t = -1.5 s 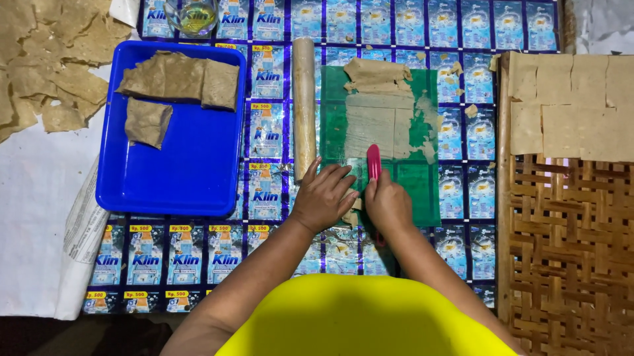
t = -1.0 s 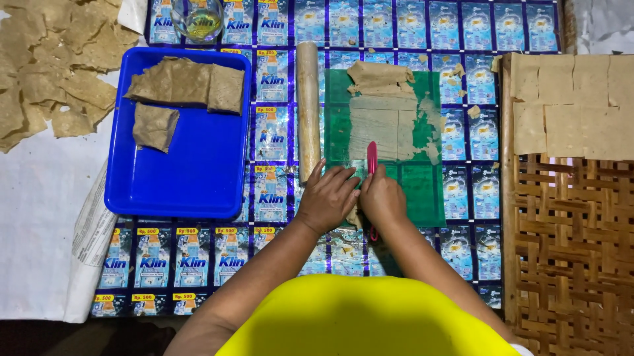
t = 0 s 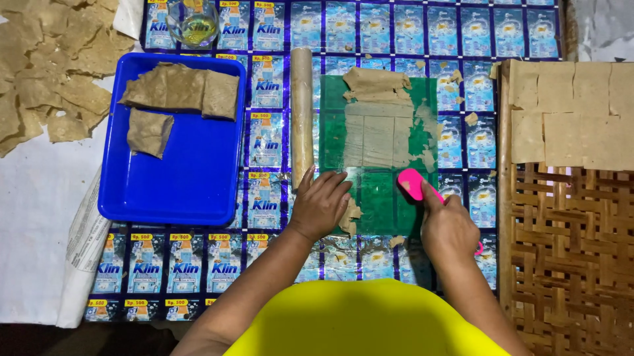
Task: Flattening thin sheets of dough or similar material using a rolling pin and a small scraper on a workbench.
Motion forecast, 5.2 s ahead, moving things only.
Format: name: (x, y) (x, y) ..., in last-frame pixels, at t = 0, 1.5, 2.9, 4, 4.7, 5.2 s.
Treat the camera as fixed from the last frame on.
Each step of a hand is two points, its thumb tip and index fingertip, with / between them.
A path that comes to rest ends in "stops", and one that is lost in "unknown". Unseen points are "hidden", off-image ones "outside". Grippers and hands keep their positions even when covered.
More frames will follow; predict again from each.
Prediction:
pink plastic scraper: (436, 203) (455, 101) (419, 166) (411, 163) stops
cut square of thin dough: (377, 141) (377, 141) (354, 163) outside outside outside
dough edge trimming: (402, 141) (433, 112) stops
left hand: (350, 194)/(350, 182) (348, 192)/(350, 183) (331, 143)/(346, 152) (420, 190)/(418, 168) (425, 188)/(423, 167) (424, 186)/(422, 166)
right hand: (428, 210)/(425, 186) (449, 114)/(460, 108) (414, 174)/(417, 166) outside outside outside

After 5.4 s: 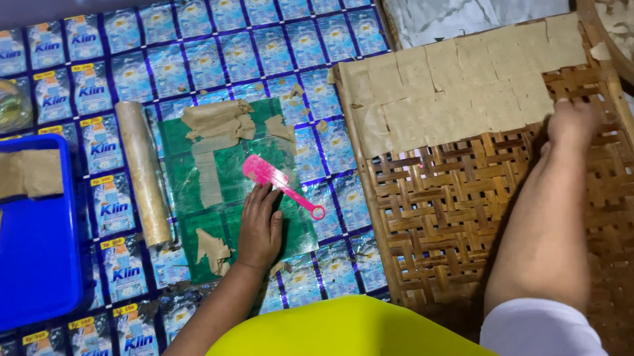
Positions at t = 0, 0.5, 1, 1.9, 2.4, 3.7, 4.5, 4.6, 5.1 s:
pink plastic scraper: (281, 185) (290, 179) (263, 222) (302, 121) (279, 146) (232, 166) (299, 141) (302, 143) (258, 142)
large piece of dough: (219, 121) (219, 121) (219, 121) (229, 134) (231, 149) (235, 148) (240, 146) (243, 149) (233, 149)
left hand: (282, 210)/(279, 189) (254, 213)/(253, 196) (243, 264)/(234, 240) (208, 128)/(202, 111) (231, 166)/(228, 158) (227, 171)/(216, 145) (249, 153)/(247, 138) (257, 177)/(247, 136) (251, 161)/(244, 138)
right hand: (564, 105)/(573, 103) (290, 203)/(284, 185) (262, 226)/(257, 218) (301, 117)/(305, 118) (277, 149)/(288, 148) (229, 172)/(239, 173) (288, 152)/(294, 138) (292, 154)/(299, 133) (255, 148)/(256, 142)

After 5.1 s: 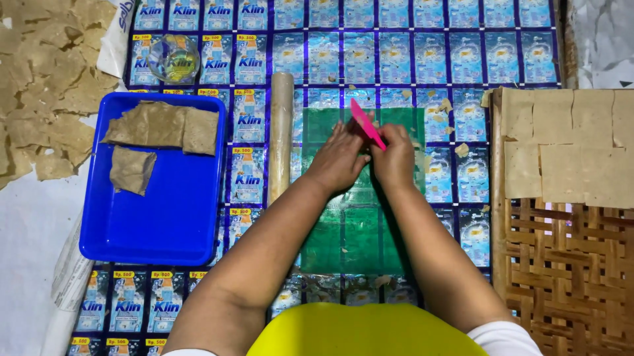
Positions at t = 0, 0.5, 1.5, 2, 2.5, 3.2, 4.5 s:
pink plastic scraper: (375, 136) (442, 162) stops
wooden rolling pin: (280, 141) (285, 140) (356, 141) (356, 148) (350, 147) (350, 142) (353, 182)
left hand: (373, 158)/(370, 132) (280, 176)/(266, 141) (330, 118)/(321, 127) (326, 127)/(326, 105) (323, 132)/(316, 109) (321, 118)/(317, 96) (326, 197)/(320, 167)
right hand: (372, 143)/(377, 137) (422, 169)/(449, 153) (382, 123)/(390, 132) (387, 131)/(387, 105) (372, 132)/(389, 106) (379, 119)/(381, 92) (373, 192)/(394, 160)

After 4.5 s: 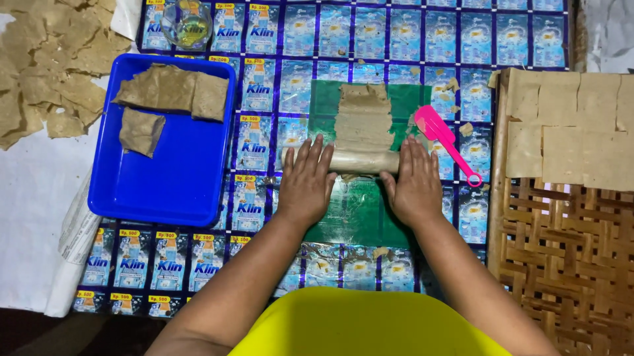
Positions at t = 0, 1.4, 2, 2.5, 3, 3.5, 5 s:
wooden rolling pin: (363, 161) (358, 154) (361, 143) (362, 155) (357, 172) (353, 178) (348, 166)
left hand: (335, 175)/(331, 146) (333, 158)/(330, 133) (343, 133)/(334, 109) (328, 111)/(320, 83) (324, 150)/(321, 123) (325, 165)/(321, 143) (324, 157)/(318, 131)
right hand: (382, 174)/(405, 143) (380, 156)/(400, 124) (382, 131)/(403, 106) (398, 110)/(415, 94) (386, 150)/(397, 125) (382, 166)/(397, 139) (372, 161)/(391, 133)

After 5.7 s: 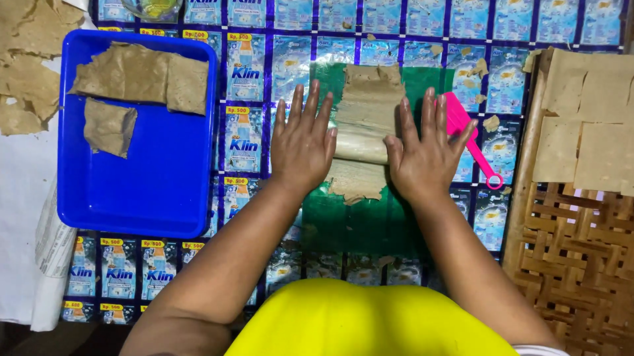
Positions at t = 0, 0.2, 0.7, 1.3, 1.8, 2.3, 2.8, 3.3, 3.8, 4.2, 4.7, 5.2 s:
pink plastic scraper: (470, 138) (470, 138) (470, 138) (470, 138) (470, 138) (470, 138) (470, 138) (470, 138) (470, 138) (478, 131) (495, 115) (469, 113)
wooden rolling pin: (361, 147) (361, 135) (364, 117) (362, 99) (364, 104) (361, 142) (371, 159) (364, 201) (365, 192) (365, 204) (269, 135) (265, 141)
left hand: (335, 128)/(327, 93) (333, 113)/(327, 79) (332, 71)/(321, 41) (329, 47)/(319, 16) (324, 65)/(316, 21) (332, 138)/(325, 104) (334, 119)/(327, 80) (326, 196)/(321, 158) (336, 183)/(326, 147) (321, 227)/(314, 196) (287, 185)/(262, 169) (286, 195)/(263, 172)
right hand: (387, 135)/(404, 99) (389, 113)/(402, 82) (393, 68)/(408, 39) (392, 48)/(409, 17) (390, 56)/(413, 19) (392, 141)/(417, 105) (406, 117)/(423, 85) (396, 200)/(429, 166) (400, 186)/(434, 152) (470, 157)/(488, 129) (494, 135)/(492, 125) (454, 130)/(454, 129)

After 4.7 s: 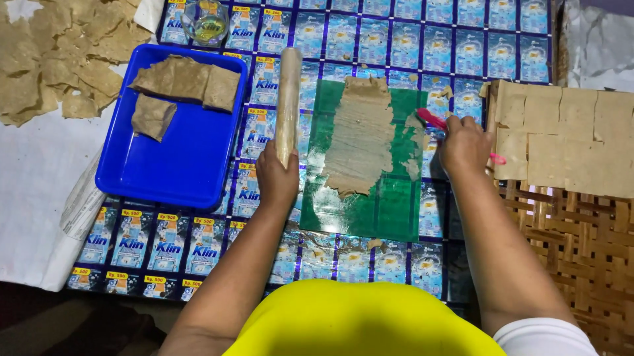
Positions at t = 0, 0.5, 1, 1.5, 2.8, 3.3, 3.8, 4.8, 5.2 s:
pink plastic scraper: (454, 132) (434, 126) (411, 123) (375, 119) (406, 172) (378, 172) (395, 209) (392, 178) (393, 155)
right hand: (451, 134)/(449, 129) (421, 126)/(421, 126) (398, 124)/(400, 124) (359, 120)/(361, 120) (392, 173)/(394, 176) (362, 171)/(365, 171) (388, 209)/(397, 214) (384, 171)/(393, 172) (386, 148)/(395, 148)

